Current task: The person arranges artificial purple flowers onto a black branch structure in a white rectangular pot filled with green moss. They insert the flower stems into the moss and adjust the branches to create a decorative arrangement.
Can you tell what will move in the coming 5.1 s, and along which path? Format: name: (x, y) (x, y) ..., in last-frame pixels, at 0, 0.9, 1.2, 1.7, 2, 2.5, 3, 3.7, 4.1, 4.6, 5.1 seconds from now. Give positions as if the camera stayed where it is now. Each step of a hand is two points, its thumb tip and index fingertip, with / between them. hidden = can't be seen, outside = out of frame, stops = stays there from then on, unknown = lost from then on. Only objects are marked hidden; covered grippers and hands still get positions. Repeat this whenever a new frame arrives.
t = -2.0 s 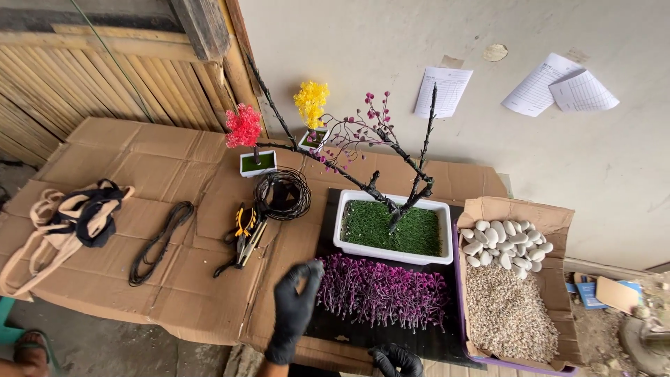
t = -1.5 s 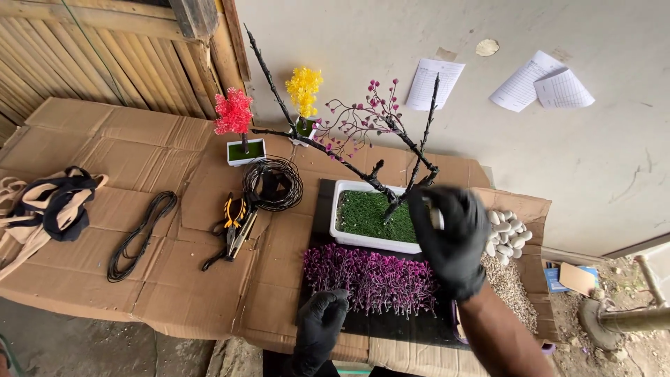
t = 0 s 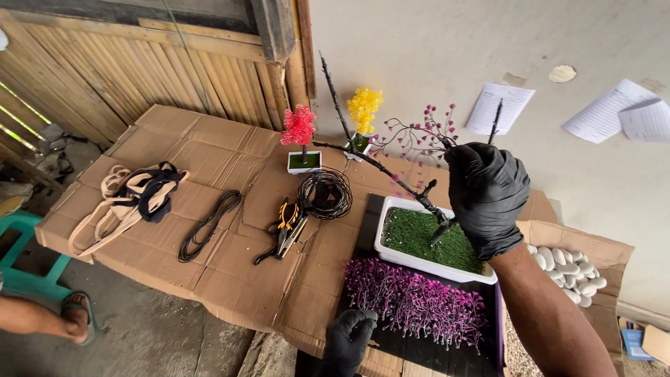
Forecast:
purple artificial flower sprig: hidden hidden hidden hidden hidden hidden hidden (442, 301) (442, 275) (451, 319) (459, 334)
left hand: (374, 321)/(376, 315) (373, 319)/(374, 315) (380, 318)/(380, 307) (416, 312)/(407, 309) (412, 316)/(404, 310) (418, 311)/(413, 297) (413, 318)/(414, 302) (458, 332)/(461, 327) (454, 316)/(457, 311) (463, 332)/(462, 331) (454, 348)/(456, 344)
right hand: (456, 149)/(461, 150) (455, 161)/(470, 151) (480, 273)/(494, 261) (436, 349)/(440, 341) (429, 336)/(434, 334) (430, 327)/(434, 325) (441, 329)/(438, 332) (459, 342)/(445, 355) (473, 337)/(461, 341) (453, 340)/(453, 351) (446, 347)/(437, 361)

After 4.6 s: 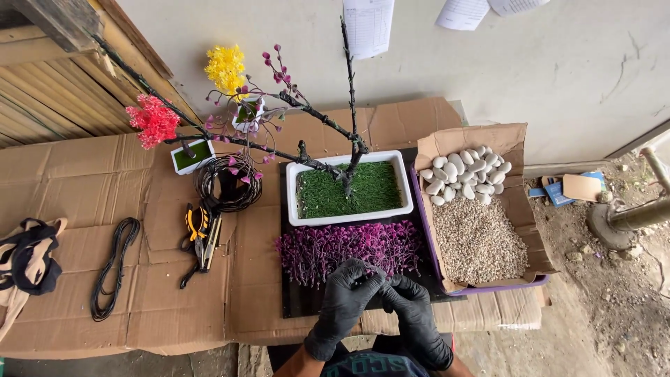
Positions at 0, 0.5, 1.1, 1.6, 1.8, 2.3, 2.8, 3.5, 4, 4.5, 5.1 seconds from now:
purple artificial flower sprig: (372, 267) (380, 279) (382, 258) (441, 178) (432, 104) (342, 52) (332, 62) (327, 61) (331, 66) (322, 63) (315, 58)
left hand: (383, 277)/(381, 277) (376, 297)/(376, 294) (380, 278)/(377, 280) (346, 213)/(349, 198) (326, 180)/(328, 159) (331, 138)/(330, 122) (330, 142)/(348, 122) (323, 134)/(340, 116) (317, 132)/(335, 116) (313, 132)/(330, 117) (309, 132)/(326, 118)
right hand: (380, 284)/(383, 294) (373, 296)/(370, 311) (378, 289)/(380, 288) (400, 229)/(404, 225) (400, 178)/(405, 174) (338, 109)/(343, 108) (329, 111)/(337, 110) (330, 113)/(335, 110) (329, 113)/(335, 111) (328, 115)/(334, 109) (330, 124)/(334, 118)

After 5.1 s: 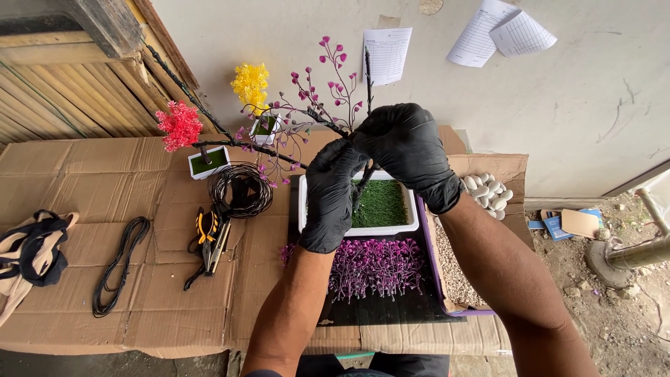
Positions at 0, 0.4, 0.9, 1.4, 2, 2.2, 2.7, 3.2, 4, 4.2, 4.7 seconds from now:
left hand: (328, 147)/(343, 137) (362, 158)/(378, 146) (361, 150)/(361, 134) (339, 150)/(347, 134) (349, 155)/(354, 135) (351, 156)/(357, 136) (358, 161)/(354, 141) (356, 246)/(360, 239) (384, 306)/(386, 287) (388, 308)/(386, 283) (392, 302)/(389, 287)
right hand: (353, 140)/(356, 135) (350, 142)/(354, 137) (353, 141)/(356, 141) (352, 142)/(354, 142) (349, 144)/(353, 140) (350, 143)/(352, 141) (387, 156)/(393, 152) (399, 300)/(398, 293) (389, 300)/(394, 299) (393, 297)/(394, 297) (411, 296)/(410, 303)

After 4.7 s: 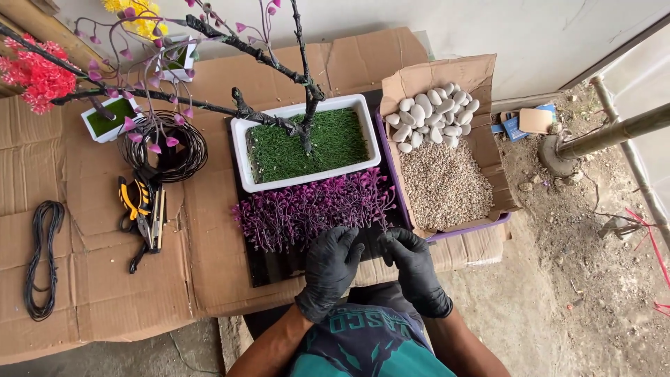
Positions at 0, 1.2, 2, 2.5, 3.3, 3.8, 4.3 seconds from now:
purple artificial flower sprig: (378, 199) (359, 227) (216, 167) (180, 116) (211, 117) (309, 142) (282, 151)
left hand: (362, 245)/(357, 230) (364, 250)/(362, 238) (275, 162)/(277, 157) (249, 97)/(241, 83) (280, 148)/(285, 136) (325, 162)/(326, 164) (302, 194)/(314, 193)
right hand: (380, 237)/(380, 245) (363, 242)/(365, 241) (355, 189)/(356, 178) (278, 77)/(280, 57) (282, 81)/(284, 63) (284, 80)/(284, 64) (289, 82)/(285, 73)

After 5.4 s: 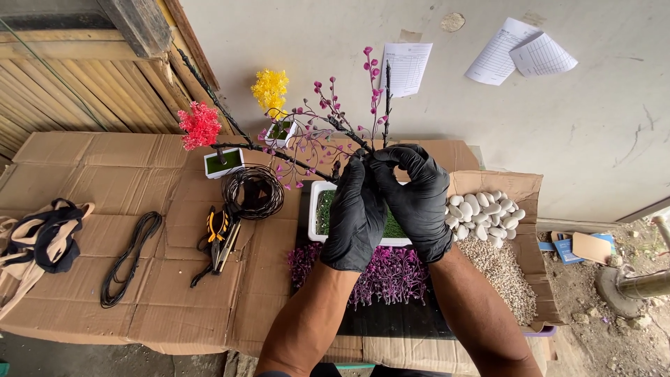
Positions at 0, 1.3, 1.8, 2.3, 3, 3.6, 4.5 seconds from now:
purple artificial flower sprig: (320, 151) (312, 151) (314, 152) (311, 157) (308, 146) stops
left hand: (349, 168)/(364, 159) (347, 156)/(365, 142) (346, 158)/(367, 144) (348, 164)/(369, 149) (343, 169)/(365, 152) (339, 165)/(361, 147) (334, 169)/(358, 148)
right hand: (372, 158)/(376, 152) (374, 157)/(377, 149) (375, 157)/(378, 151) (375, 159)/(379, 152) (372, 158)/(378, 150) (377, 159)/(380, 152) (379, 153)/(388, 144)

